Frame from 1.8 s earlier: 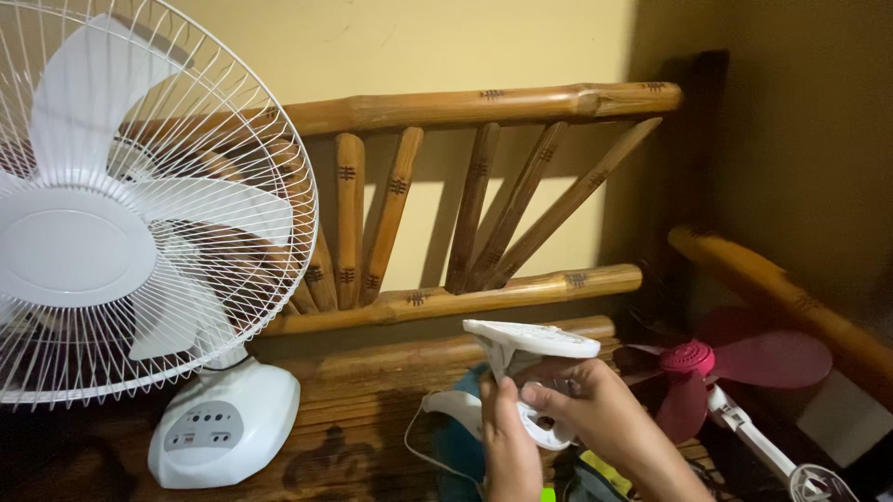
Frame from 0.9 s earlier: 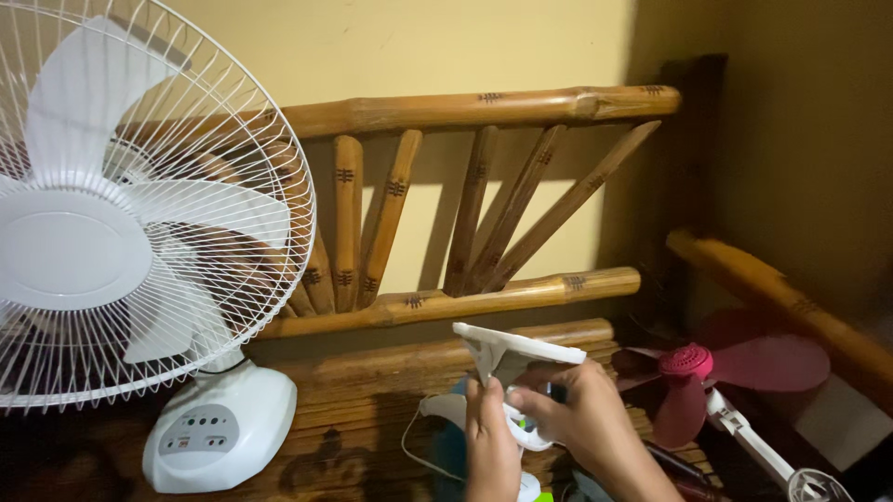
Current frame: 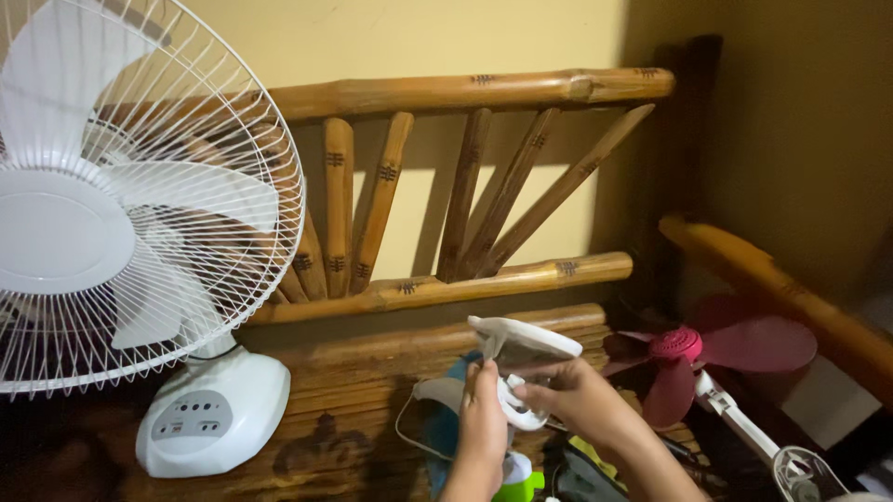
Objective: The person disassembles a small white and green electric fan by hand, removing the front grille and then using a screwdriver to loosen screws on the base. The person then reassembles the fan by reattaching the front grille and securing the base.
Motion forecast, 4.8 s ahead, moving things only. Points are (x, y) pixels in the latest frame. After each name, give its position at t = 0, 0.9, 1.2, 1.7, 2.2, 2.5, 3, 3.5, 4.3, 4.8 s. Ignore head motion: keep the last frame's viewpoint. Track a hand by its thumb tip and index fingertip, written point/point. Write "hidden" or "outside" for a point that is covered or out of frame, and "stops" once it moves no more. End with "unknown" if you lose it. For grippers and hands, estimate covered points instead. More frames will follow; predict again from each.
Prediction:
white plastic fan clip base: (513, 357) (506, 336) (512, 332) (519, 356) (521, 354) (512, 350) (507, 345) (484, 355) (469, 343) (461, 345)
left hand: (485, 364)/(505, 361) (502, 356)/(478, 333) (484, 353)/(488, 331) (492, 359)/(521, 370) (524, 369)/(512, 370) (494, 356)/(520, 371) (489, 364)/(503, 344) (448, 370)/(492, 370) (462, 364)/(472, 356) (471, 369)/(462, 374)
right hand: (516, 392)/(505, 380) (512, 370)/(501, 365) (522, 368)/(519, 362) (526, 389)/(529, 392) (529, 374)/(530, 361) (527, 388)/(517, 386) (521, 381)/(523, 381) (504, 397)/(496, 382) (490, 386)/(491, 370) (483, 381)/(486, 378)

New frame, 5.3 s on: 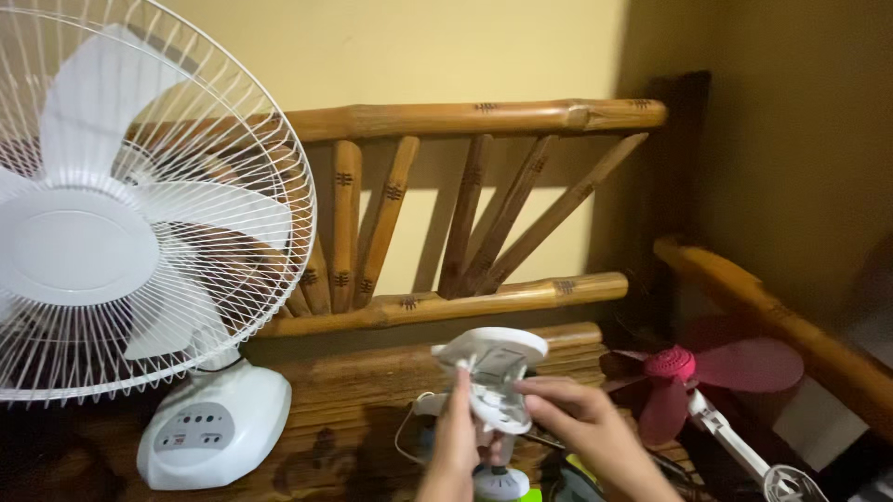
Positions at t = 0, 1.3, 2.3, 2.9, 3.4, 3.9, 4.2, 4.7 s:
white plastic fan clip base: (493, 372) (519, 375) (515, 370) (550, 393) (568, 396) (559, 412) (548, 421) (543, 411)
left hand: (459, 376)/(496, 397) (476, 377)/(493, 393) (465, 367)/(484, 410) (498, 378)/(495, 410) (465, 367)/(474, 367) (488, 378)/(502, 362) (491, 367)/(487, 368) (483, 371)/(483, 374)
right hand: (536, 413)/(523, 396) (521, 412)/(517, 386) (528, 419)/(515, 407) (584, 371)/(548, 404) (615, 388)/(556, 387) (562, 486)/(559, 396) (528, 474)/(565, 369) (533, 474)/(548, 379)

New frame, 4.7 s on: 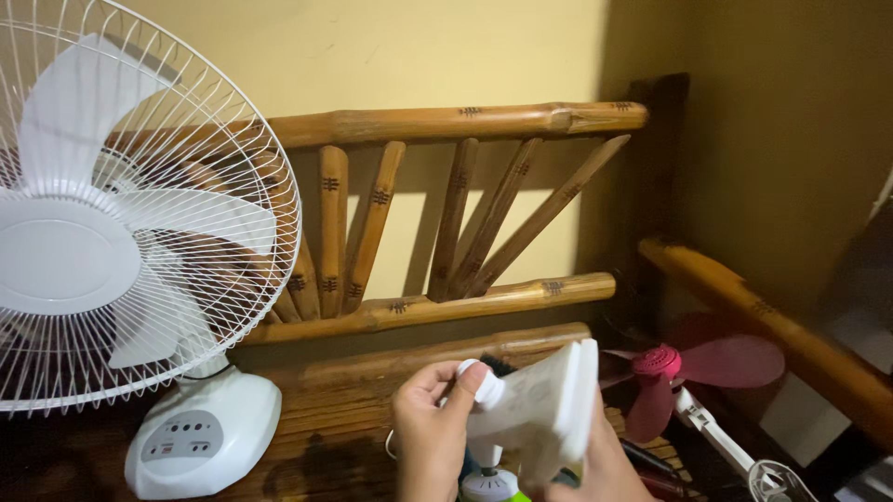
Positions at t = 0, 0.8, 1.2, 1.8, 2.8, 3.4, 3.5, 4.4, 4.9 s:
white plastic fan clip base: (537, 410) (536, 400) (539, 404) (523, 354) (534, 416) (541, 399) (541, 399) (529, 403) (468, 390)
left hand: (477, 369)/(478, 372) (471, 365)/(477, 388) (466, 370)/(479, 383) (459, 384)/(474, 380) (484, 406)/(483, 386) (497, 378)/(491, 360) (489, 376)/(490, 363) (493, 374)/(491, 361) (397, 374)/(417, 366)
right hand: (526, 472)/(542, 378) (544, 415)/(538, 372) (581, 363)/(515, 407) (524, 397)/(516, 387) (606, 432)/(558, 375) (555, 382)/(541, 367) (562, 376)/(541, 363) (553, 382)/(523, 380) (475, 444)/(483, 390)

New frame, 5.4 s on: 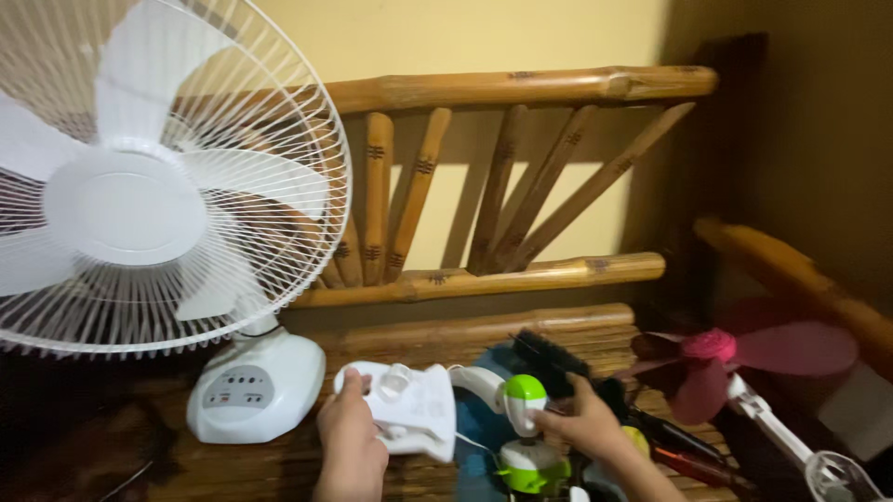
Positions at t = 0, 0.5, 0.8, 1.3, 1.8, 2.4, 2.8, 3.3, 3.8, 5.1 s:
white plastic fan clip base: (405, 407) (406, 439) (396, 429) (428, 388) (458, 395) (470, 406) (466, 401) (471, 388) (487, 388) (450, 353)
white and green fan body with curved arm: (519, 410) (528, 367) (570, 372) (607, 374) (647, 380) (673, 385) (693, 370) (696, 384) (686, 379) (681, 385)
left hand: (348, 370)/(370, 374) (380, 397)/(379, 390) (359, 382)/(365, 381) (410, 364)/(401, 353) (416, 356)/(386, 322) (446, 362)/(432, 333) (444, 359)/(417, 332) (456, 359)/(401, 323) (486, 360)/(442, 326) (498, 354)/(470, 300)
right hand: (531, 411)/(572, 373) (535, 365)/(544, 359) (615, 350)/(599, 346) (630, 383)/(637, 350) (663, 362)/(658, 356) (649, 403)/(651, 360) (664, 378)/(672, 350) (693, 358)/(666, 347) (691, 352)/(663, 347) (702, 382)/(689, 341)

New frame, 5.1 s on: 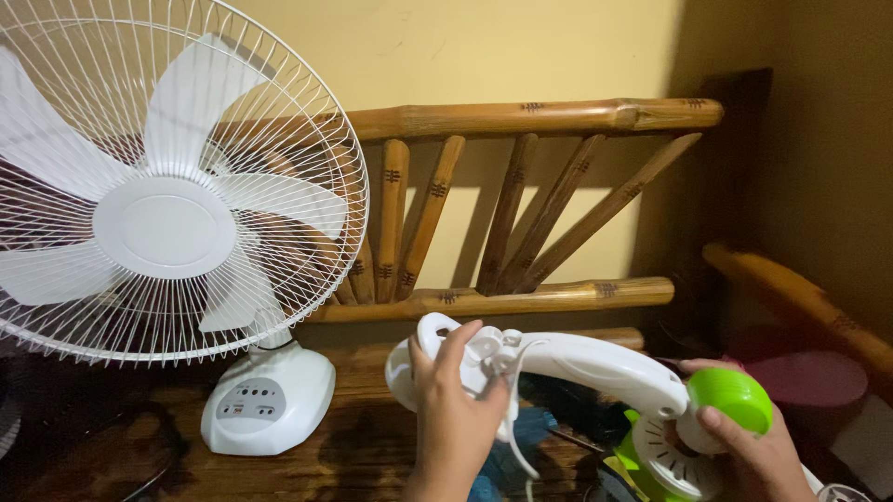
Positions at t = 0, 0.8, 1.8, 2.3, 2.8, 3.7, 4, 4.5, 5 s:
white plastic fan clip base: (455, 374) (488, 427) (486, 398) (522, 372) (556, 381) (535, 398) (529, 426) (520, 423) (512, 417)
white and green fan body with curved arm: (675, 410) (655, 410) (611, 437) (645, 465) (632, 453) (622, 455) (614, 424) (633, 431) (623, 423)
left hand: (501, 376)/(474, 323) (498, 408)/(490, 362) (543, 431)/(548, 386) (566, 416)/(603, 328) (573, 388)/(541, 324) (582, 413)/(588, 339) (555, 406)/(553, 372) (541, 399)/(542, 358) (550, 396)/(548, 366)
right hand: (702, 410)/(689, 368) (669, 402)/(663, 367) (570, 448)/(571, 390) (584, 418)/(583, 380) (595, 402)/(597, 372) (584, 411)/(586, 366) (591, 432)/(613, 435) (583, 482)/(581, 492) (670, 405)/(667, 401)

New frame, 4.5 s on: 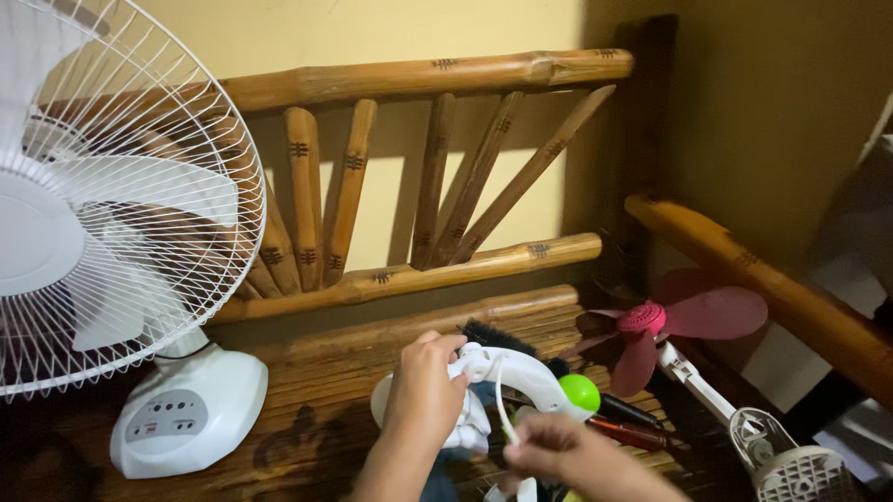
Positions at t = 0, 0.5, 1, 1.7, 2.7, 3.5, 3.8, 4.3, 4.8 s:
white plastic fan clip base: (444, 407) (434, 402) (423, 404) (418, 401) (413, 403) (415, 389) (420, 387) (457, 376) (447, 380)
white and green fan body with curved arm: (555, 399) (548, 391) (552, 401) (541, 398) (538, 398) (541, 401) (547, 418) stops
left hand: (465, 379)/(464, 336) (472, 375)/(469, 344) (472, 376)/(469, 351) (465, 375)/(470, 347) (460, 373)/(467, 347) (464, 373)/(480, 326) (479, 385)/(491, 308) (498, 411)/(418, 293) (478, 416)/(445, 343)
right hand: (510, 457)/(510, 467) (593, 367)/(591, 363) (555, 501)/(551, 495) outside/(475, 498) outside (511, 377)/(513, 321) (487, 398)/(483, 354) (491, 387)/(492, 350) (486, 402)/(487, 360)

